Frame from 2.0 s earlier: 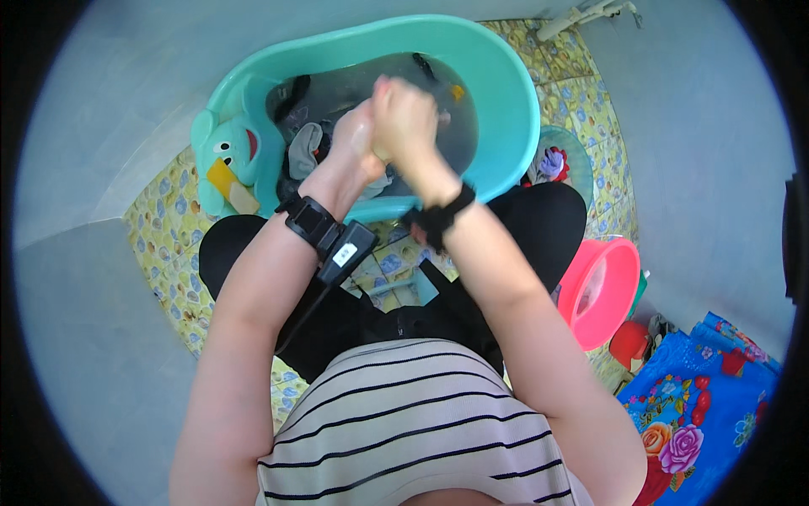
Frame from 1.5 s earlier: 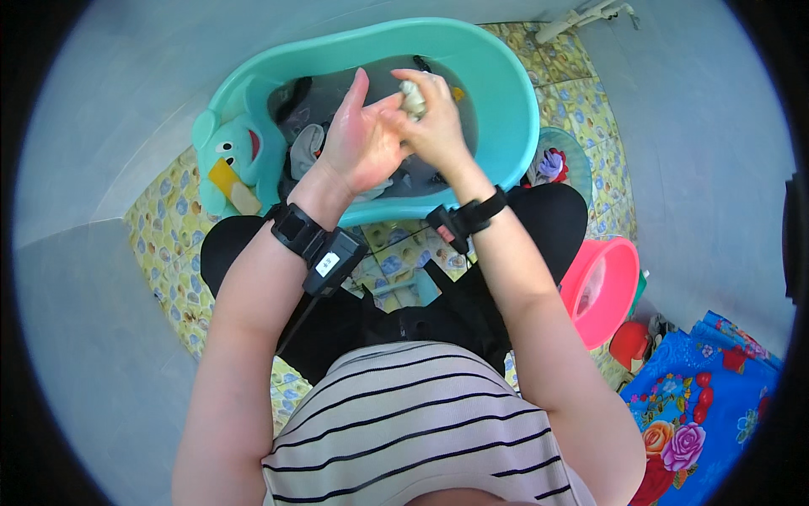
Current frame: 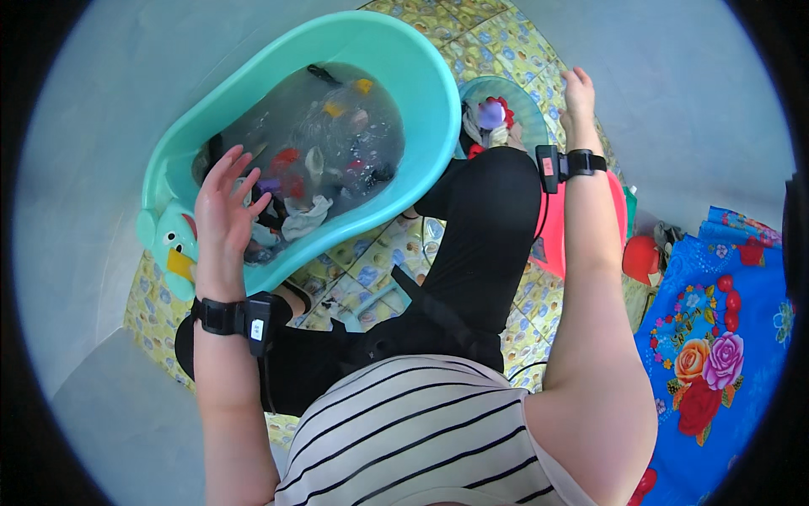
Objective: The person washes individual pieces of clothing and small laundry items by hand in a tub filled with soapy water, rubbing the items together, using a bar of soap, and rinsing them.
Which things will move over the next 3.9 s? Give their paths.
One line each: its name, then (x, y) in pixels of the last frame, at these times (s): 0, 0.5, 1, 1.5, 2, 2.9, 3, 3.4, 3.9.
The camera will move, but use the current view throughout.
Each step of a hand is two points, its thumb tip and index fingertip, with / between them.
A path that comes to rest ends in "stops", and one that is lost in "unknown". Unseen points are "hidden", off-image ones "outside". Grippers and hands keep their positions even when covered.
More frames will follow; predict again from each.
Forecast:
gray sock with blue and yellow print: (306, 218) (306, 218) (306, 218) (303, 175) (314, 188) (336, 205) (330, 203) (331, 194) (305, 192)
left hand: (225, 158)/(239, 149) (159, 179)/(166, 163) (205, 216)/(213, 205) (216, 201)/(226, 193) (214, 204)/(223, 195) (215, 205)/(225, 197) (214, 206)/(224, 197) (215, 207)/(225, 198) (221, 201)/(231, 193)
right hand: (559, 69)/(571, 65) (308, 127)/(304, 119) (334, 206)/(336, 195) (318, 191)/(316, 169) (321, 182)/(320, 169) (334, 201)/(341, 198) (322, 197)/(326, 195) (335, 184)/(338, 163) (303, 185)/(303, 182)

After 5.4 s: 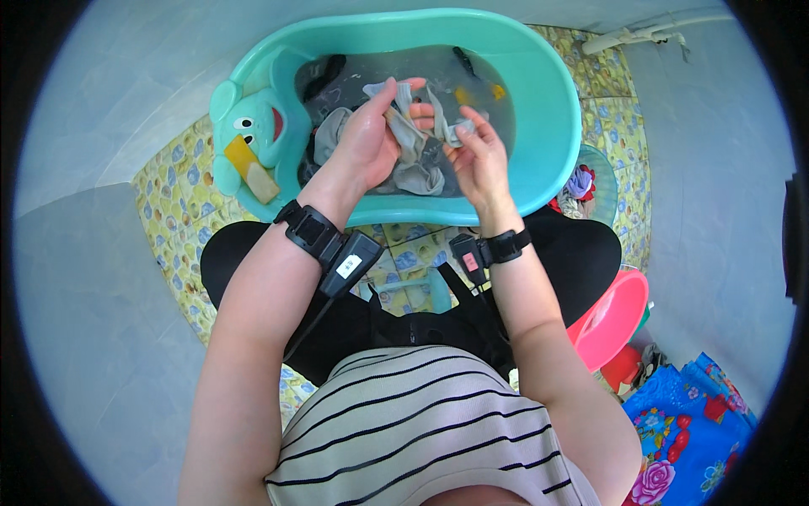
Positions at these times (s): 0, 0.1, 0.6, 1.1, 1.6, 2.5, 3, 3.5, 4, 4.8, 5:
gray sock with blue and yellow print: (408, 123) (410, 119) (420, 109) (429, 105) (397, 96) (394, 156) (335, 94) (380, 129) (403, 118) (412, 112) (410, 114)
light gray sock: (427, 135) (427, 135) (427, 135) (427, 135) (427, 135) (411, 169) (404, 184) (411, 110) (415, 140) (423, 124) (427, 126)
left hand: (388, 84)/(417, 86) (386, 75)/(422, 77) (411, 113)/(428, 76) (404, 96)/(415, 66) (352, 102)/(357, 67) (400, 161)/(395, 148) (340, 111)/(329, 107) (349, 114)/(361, 104) (402, 121)/(408, 105) (387, 84)/(406, 83) (382, 82)/(401, 87)
right hand: (460, 127)/(460, 112) (469, 118)/(470, 100) (472, 120)/(464, 114) (500, 81)/(444, 93) (472, 106)/(457, 91) (427, 155)/(420, 131) (396, 174)/(404, 161) (425, 121)/(416, 102) (430, 114)/(439, 96) (458, 118)/(433, 127) (446, 107)/(424, 101)

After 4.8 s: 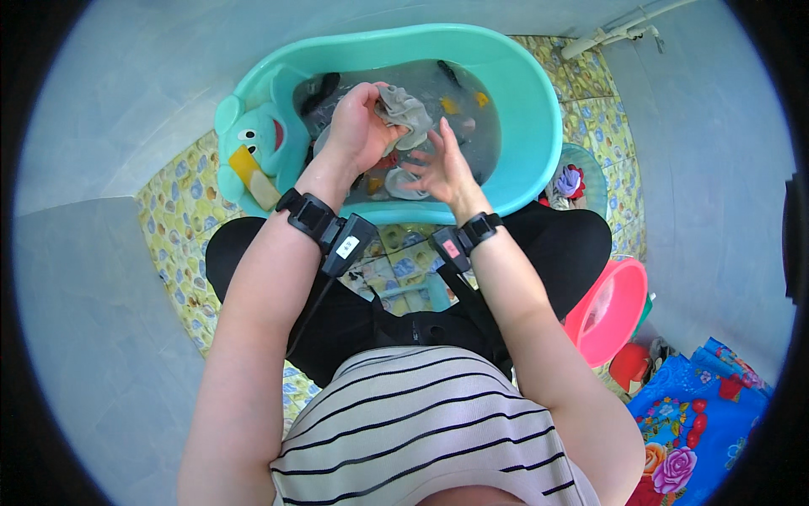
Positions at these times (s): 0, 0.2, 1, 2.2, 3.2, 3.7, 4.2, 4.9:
gray sock with blue and yellow print: (401, 111) (400, 116) (394, 115) (359, 186) (305, 163) (320, 168) (320, 184) (322, 182)
light gray sock: (412, 125) (416, 129) hidden (391, 197) (336, 160) hidden hidden hidden
left hand: (378, 89)/(395, 87) (373, 89)/(391, 92) (372, 99)/(389, 102) (335, 153)/(397, 140) (308, 181)/(311, 147) (341, 172)/(350, 150) (335, 197)/(327, 185) (355, 212)/(370, 204)
right hand: (444, 121)/(423, 134) (433, 110)/(413, 107) (375, 107)/(387, 98) (383, 149)/(375, 136) (347, 149)/(351, 147) (345, 188)/(350, 165) (273, 177)/(295, 165) (270, 191)/(289, 181)

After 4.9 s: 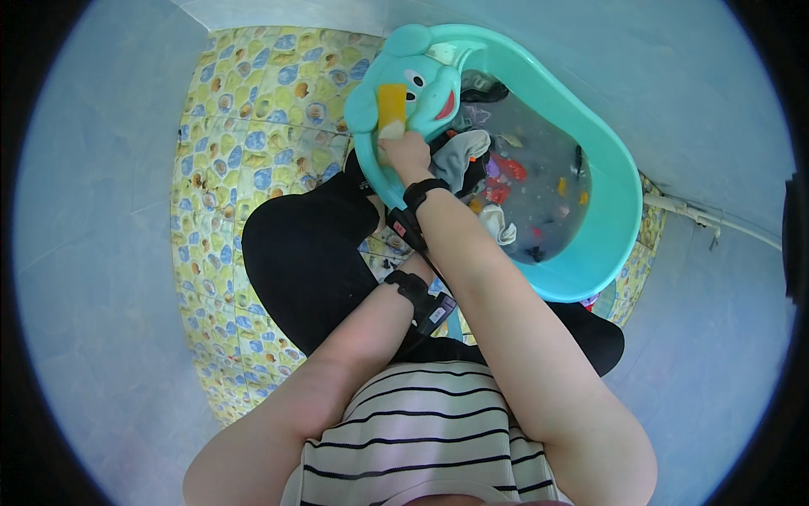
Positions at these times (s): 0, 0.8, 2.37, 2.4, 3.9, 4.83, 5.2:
gray sock with blue and yellow print: (451, 180) (470, 187) (545, 209) (546, 210) (543, 219) (546, 224) (537, 231)
yellow and white soap bar: (392, 115) (509, 183) (529, 291) (533, 296) (546, 247) (549, 241) (586, 228)
left hand: (442, 218)/(458, 221) (470, 178)/(488, 168) (533, 187)/(562, 190) (532, 186)/(561, 188) (524, 199)/(545, 198) (536, 203)/(557, 204) (540, 200)/(564, 201)
right hand: (379, 141)/(399, 143) (513, 195)/(509, 171) (516, 314)/(550, 259) (517, 319)/(550, 264) (529, 274)/(561, 224) (533, 270)/(565, 219) (562, 253)/(598, 205)

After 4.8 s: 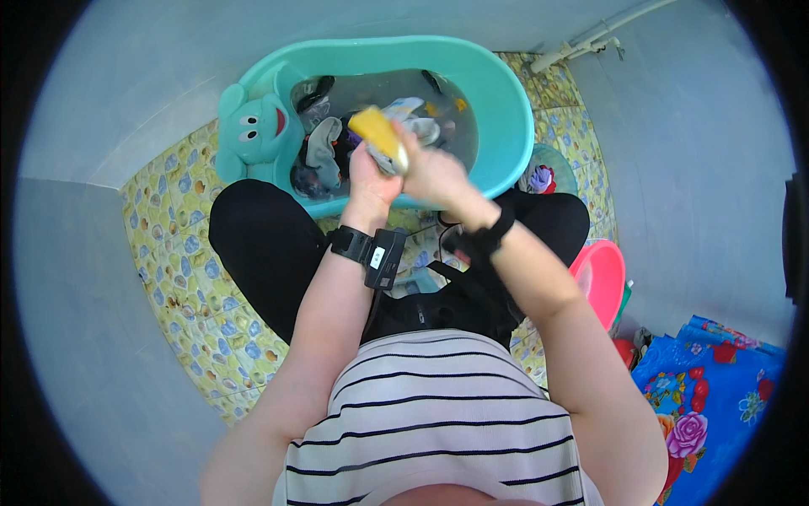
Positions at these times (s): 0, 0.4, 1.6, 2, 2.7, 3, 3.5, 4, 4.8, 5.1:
gray sock with blue and yellow print: (399, 137) (397, 147) (307, 142) (288, 152) (332, 141) (396, 137) (437, 137) (389, 153) (431, 127) (423, 149)
yellow and white soap bar: (379, 139) (400, 105) (286, 154) (261, 163) (253, 158) stops
left hand: (376, 128)/(396, 116) (377, 123)/(397, 108) (286, 138)/(292, 127) (274, 156)/(282, 136) (286, 131)/(320, 110) (368, 130)/(388, 126) (414, 134)/(420, 128) (385, 135)/(397, 125) (407, 141)/(412, 123) (398, 126)/(402, 120)
right hand: (416, 177)/(408, 119) (429, 146)/(423, 87) (321, 200)/(311, 170) (291, 201)/(293, 184) (369, 117)/(337, 120) (400, 130)/(392, 111) (451, 116)/(450, 111) (385, 154)/(387, 138) (435, 100)/(438, 97) (429, 142)/(429, 139)

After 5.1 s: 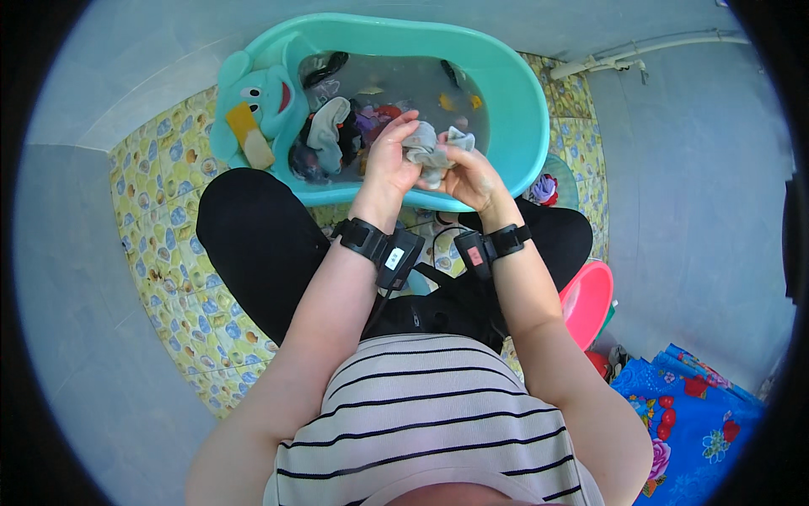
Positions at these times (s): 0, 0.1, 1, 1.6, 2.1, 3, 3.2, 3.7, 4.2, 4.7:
gray sock with blue and yellow print: (436, 149) (443, 140) (426, 121) (446, 122) (425, 129) (404, 153) (424, 128) (425, 129) (426, 142) (426, 124)
left hand: (413, 121)/(417, 114) (420, 124)/(426, 114) (414, 132)/(425, 118) (404, 121)/(412, 131) (401, 119)/(425, 125) (398, 127)/(398, 110) (420, 136)/(423, 118) (421, 142)/(426, 123) (416, 129)/(425, 130) (384, 114)/(389, 111)
right hand: (445, 143)/(445, 139) (460, 155)/(465, 137) (422, 116)/(430, 103) (431, 112)/(436, 104) (429, 114)/(432, 105) (396, 151)/(400, 139) (423, 125)/(427, 113) (426, 115)/(426, 103) (423, 110)/(427, 110) (432, 97)/(428, 109)

